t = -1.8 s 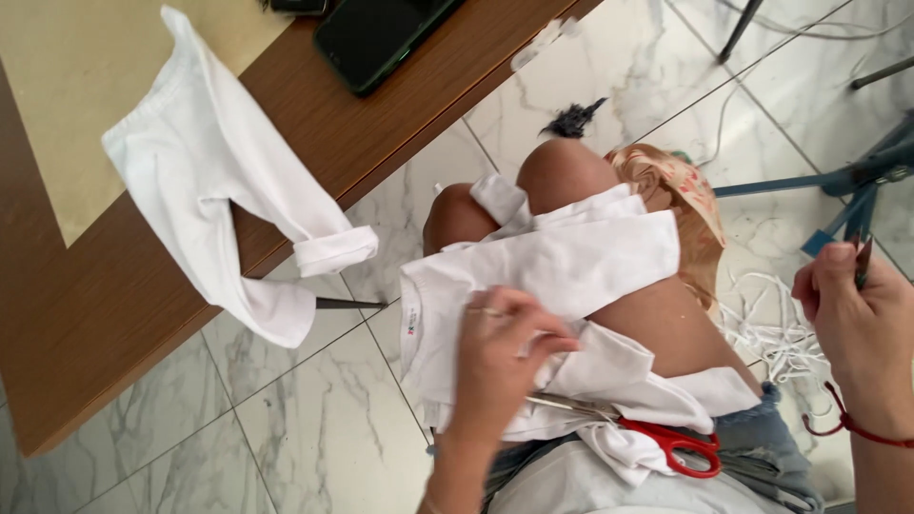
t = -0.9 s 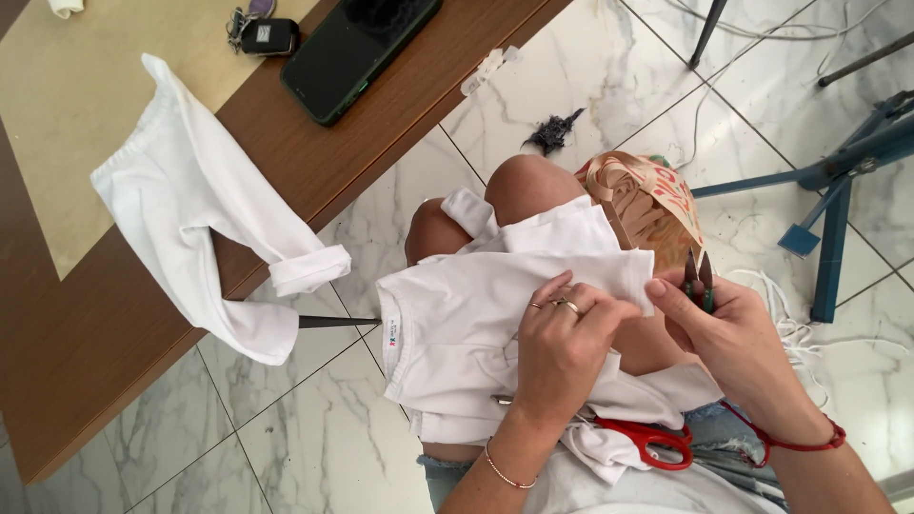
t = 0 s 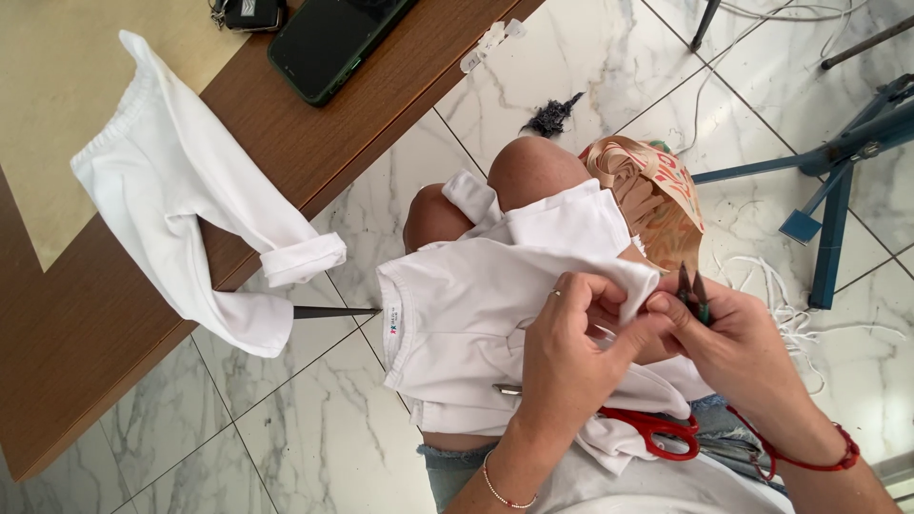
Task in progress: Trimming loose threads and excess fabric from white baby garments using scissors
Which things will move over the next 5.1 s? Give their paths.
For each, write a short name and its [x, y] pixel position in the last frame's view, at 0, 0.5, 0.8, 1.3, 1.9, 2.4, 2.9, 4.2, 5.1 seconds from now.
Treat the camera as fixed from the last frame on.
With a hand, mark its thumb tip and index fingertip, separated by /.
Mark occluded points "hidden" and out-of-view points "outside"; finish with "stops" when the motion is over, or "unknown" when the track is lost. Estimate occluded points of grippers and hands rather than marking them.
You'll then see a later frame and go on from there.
green thread snips: [693, 297] [687, 305] [675, 301] [632, 294] [648, 301] [640, 297] [729, 354] [637, 317] [655, 313]
left hand: [659, 322]/[613, 305] [601, 314]/[586, 316] [579, 315]/[589, 333] [573, 337]/[584, 278] [527, 316]/[565, 254] [521, 321]/[566, 254] [518, 313]/[577, 267] [505, 310]/[561, 285] [509, 312]/[564, 288]
right hand: [659, 297]/[651, 312] [635, 316]/[636, 307] [622, 326]/[617, 328] [613, 304]/[607, 321] [644, 319]/[642, 294] [648, 313]/[650, 311] [682, 310]/[676, 318] [614, 336]/[617, 307] [625, 339]/[628, 297]

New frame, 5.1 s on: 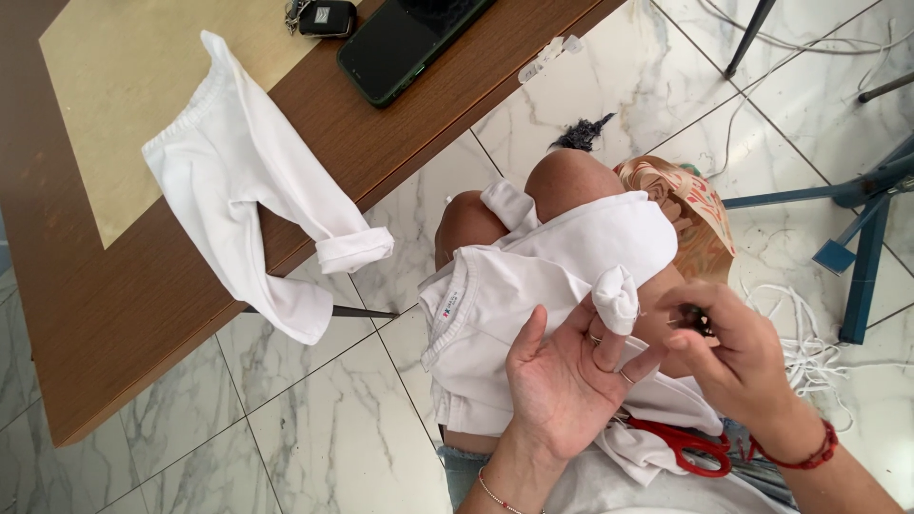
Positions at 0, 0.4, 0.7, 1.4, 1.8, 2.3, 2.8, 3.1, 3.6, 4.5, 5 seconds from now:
green thread snips: [693, 318] [803, 295] [797, 261] [468, 68] stops
red-handled scissors: [646, 428] [646, 428] [646, 428] [646, 428] [640, 423] [757, 431] [687, 368] [695, 366] [696, 364] [692, 367] [756, 373]
white baby pants with waistband label: [507, 311] [514, 309] [498, 306] [476, 315] [478, 323] [473, 322] [478, 326] [483, 322] [484, 325] [493, 322] [493, 323]
left hand: [546, 310]/[602, 290] [563, 329]/[603, 283] [587, 328]/[561, 270] [553, 320]/[540, 284] [557, 314]/[549, 291] [551, 316]/[539, 276] [578, 333]/[556, 280] [588, 338]/[564, 281] [598, 344]/[573, 286] [616, 345]/[591, 300] [608, 347]/[594, 325]
right hand: [660, 342]/[664, 303] [743, 283]/[745, 286] [806, 283]/[805, 241] [561, 107]/[540, 87] [717, 454]/[659, 428] [762, 501]/[768, 472] [661, 424]/[712, 391] [670, 421]/[719, 385] [672, 425]/[719, 388] [661, 423]/[710, 383] [694, 418]/[728, 393]

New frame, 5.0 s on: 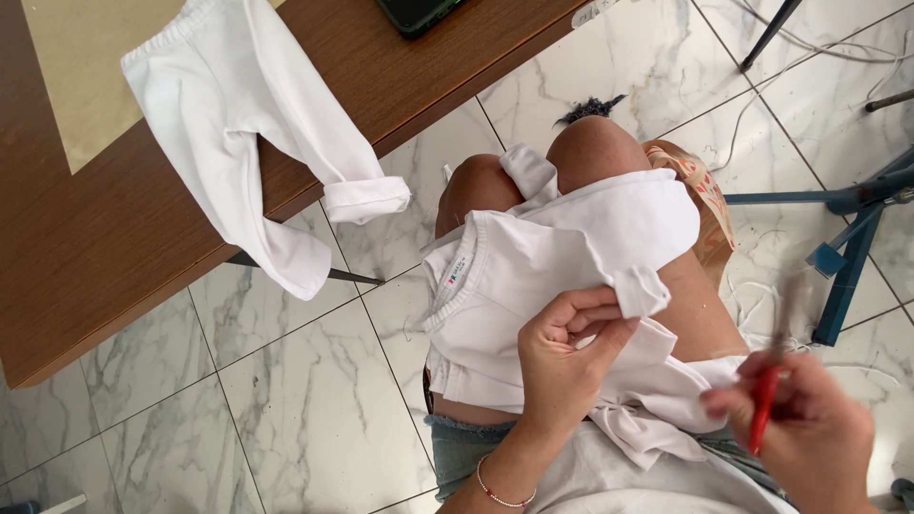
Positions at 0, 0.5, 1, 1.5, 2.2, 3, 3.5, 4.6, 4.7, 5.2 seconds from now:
red-handled scissors: [774, 360] [779, 272] [785, 285] [751, 342] [729, 347] [728, 340] [722, 353] [751, 320] [698, 283] outside
left hand: [639, 322]/[624, 299] [608, 342]/[626, 326] [650, 349]/[646, 355] [571, 297]/[612, 250] [554, 297]/[625, 245] [583, 307]/[649, 255] [649, 312]/[640, 278] [648, 319]/[638, 291] [598, 294]/[589, 280] [623, 362]/[605, 306]
right hand: [706, 401]/[743, 378] [686, 330]/[729, 324] [693, 330]/[728, 324] [714, 401]/[753, 359] [700, 397]/[747, 358] [693, 387]/[747, 355] [700, 396]/[749, 375] [688, 341]/[746, 323] [667, 326]/[706, 299] [899, 350]/[903, 310]

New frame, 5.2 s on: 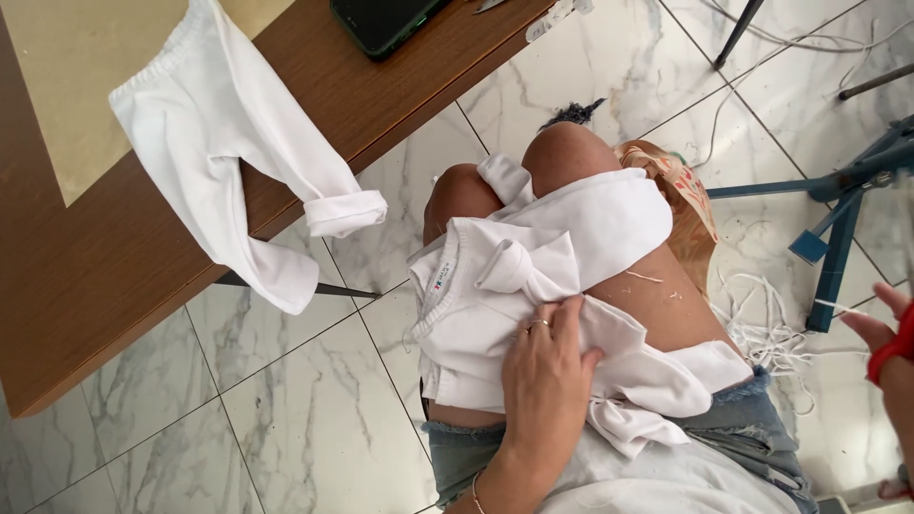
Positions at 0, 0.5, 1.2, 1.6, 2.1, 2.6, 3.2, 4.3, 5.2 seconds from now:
red-handled scissors: [900, 336] [784, 315] [701, 351] [699, 360] [656, 352] [678, 327] [661, 314] [626, 327] [656, 290]
white baby pants with waistband label: [500, 300] [494, 312] [507, 316] [519, 308] [534, 299] [528, 306] [538, 302] [507, 301] [510, 284]
left hand: [602, 355]/[580, 303] [594, 389]/[600, 385] [612, 398]/[605, 405] [620, 404]/[588, 418] [649, 389]/[648, 388] [573, 387]/[570, 366] [605, 398]/[595, 391] [552, 369]/[542, 345] [546, 327]/[544, 307]
right hand: [874, 331]/[875, 291] [724, 368]/[753, 362] [643, 423]/[678, 409] [642, 410]/[664, 402] [622, 407]/[634, 392] [633, 369]/[651, 357] [631, 386]/[649, 370] [612, 386]/[630, 372] [652, 350]/[671, 344]

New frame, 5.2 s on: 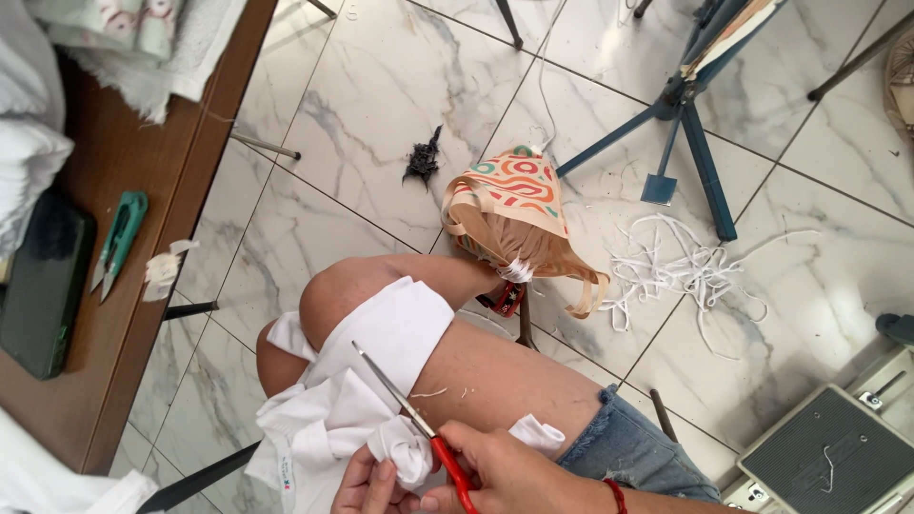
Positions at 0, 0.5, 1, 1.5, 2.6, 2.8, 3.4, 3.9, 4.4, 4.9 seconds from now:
red-handled scissors: [423, 425] [465, 439] [546, 450] [546, 438] [524, 438] [538, 437] [517, 447] [504, 448] [516, 451] [502, 449]
white baby pants with waistband label: [340, 443] [326, 482] [295, 502] outside outside outside outside outside outside outside
left hand: [390, 466]/[392, 436] [406, 461]/[388, 425] [381, 501]/[368, 435] outside/[352, 457] outside/[343, 466] outside/[349, 454] outside/[338, 459] outside/[336, 465] outside/[343, 455] outside/[333, 472]
right hand: [425, 505]/[453, 477] outside/[460, 470] outside/[566, 452] [578, 489]/[562, 440] [534, 499]/[546, 459] [580, 485]/[557, 446] [523, 511]/[532, 459] outside/[518, 454] outside/[534, 465] [510, 513]/[519, 461]

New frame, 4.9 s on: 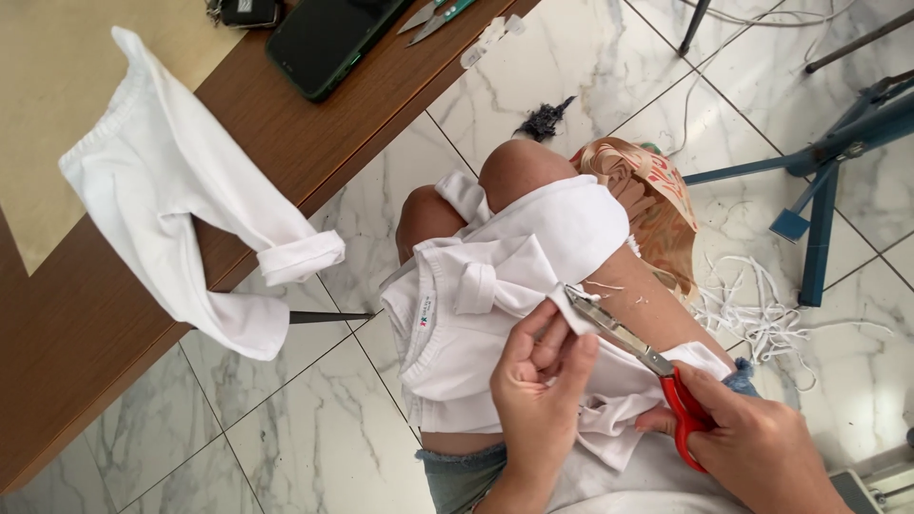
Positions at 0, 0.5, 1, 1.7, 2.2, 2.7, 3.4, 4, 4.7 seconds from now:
red-handled scissors: [658, 364] [647, 380] [651, 372] [653, 364] [664, 378] [646, 364] [738, 334] [707, 350] [706, 387]
left hand: [590, 342]/[559, 298] [579, 361]/[541, 308] [589, 349]/[539, 297] [573, 342]/[548, 299] [574, 345]/[541, 306] [589, 342]/[548, 304] [589, 382]/[594, 388] [573, 370]/[601, 373] [571, 366]/[590, 361]
right hand: [645, 425]/[680, 379] [659, 421]/[678, 383] [643, 435]/[676, 381] [646, 426]/[675, 380] [657, 434]/[690, 383] [630, 424]/[671, 368] [676, 389]/[708, 369] [668, 417]/[702, 373] [699, 434]/[728, 397]

